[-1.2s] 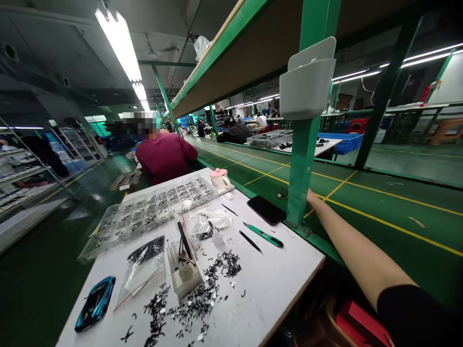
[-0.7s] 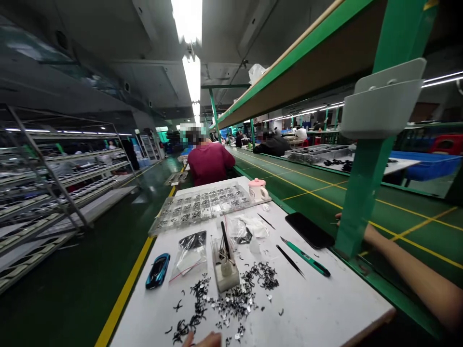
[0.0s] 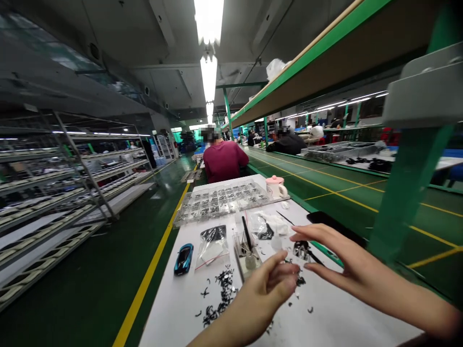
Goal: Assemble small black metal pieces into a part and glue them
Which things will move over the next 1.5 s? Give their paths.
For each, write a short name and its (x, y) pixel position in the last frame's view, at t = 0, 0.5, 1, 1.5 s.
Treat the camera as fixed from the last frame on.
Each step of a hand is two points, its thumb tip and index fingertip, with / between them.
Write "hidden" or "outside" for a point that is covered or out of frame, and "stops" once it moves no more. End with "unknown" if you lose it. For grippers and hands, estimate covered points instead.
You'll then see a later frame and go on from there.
small black and silver metal part: (302, 251) (254, 268) (258, 284) (264, 289)
left hand: (297, 281)/(289, 256) (259, 269)/(257, 262) (259, 281)/(256, 276) (266, 290)/(261, 273)
right hand: (312, 262)/(296, 230) (268, 279)/(256, 258) (267, 286)/(264, 288) (268, 297)/(267, 290)

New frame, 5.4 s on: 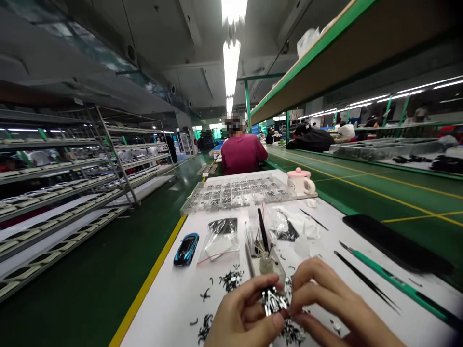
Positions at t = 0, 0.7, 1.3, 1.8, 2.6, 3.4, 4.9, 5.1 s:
small black and silver metal part: hidden (284, 319) (284, 320) (290, 323) (292, 322) (289, 316) (273, 306) (269, 305)

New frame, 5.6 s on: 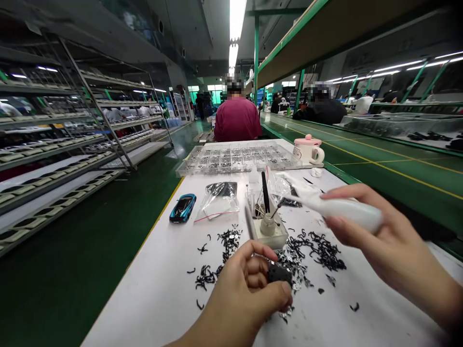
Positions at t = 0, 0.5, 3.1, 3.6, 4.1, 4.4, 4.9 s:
small black and silver metal part: (279, 276) (283, 271) (302, 318) (295, 286) (287, 279) stops
translucent white glue bottle: (346, 213) hidden (318, 201) stops
left hand: (296, 284)/(272, 261) (298, 283)/(280, 260) outside unknown

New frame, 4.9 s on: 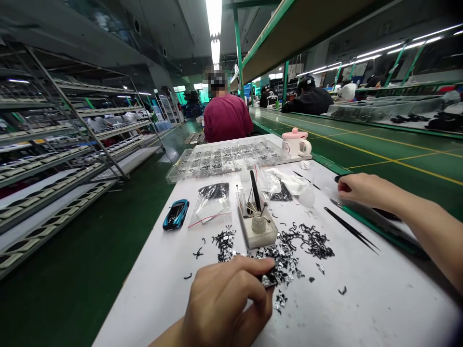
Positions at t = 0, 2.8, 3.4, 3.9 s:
small black and silver metal part: (269, 279) (262, 274) (269, 283) (278, 292)
translucent white glue bottle: (307, 196) (307, 196) (316, 187) hidden
left hand: (257, 282)/(263, 312) (267, 278)/(236, 295) (288, 295)/(246, 280) (296, 309)/(257, 284)
right hand: (333, 187)/(347, 195) (310, 205)/(329, 188) (305, 189)/(311, 182) unknown

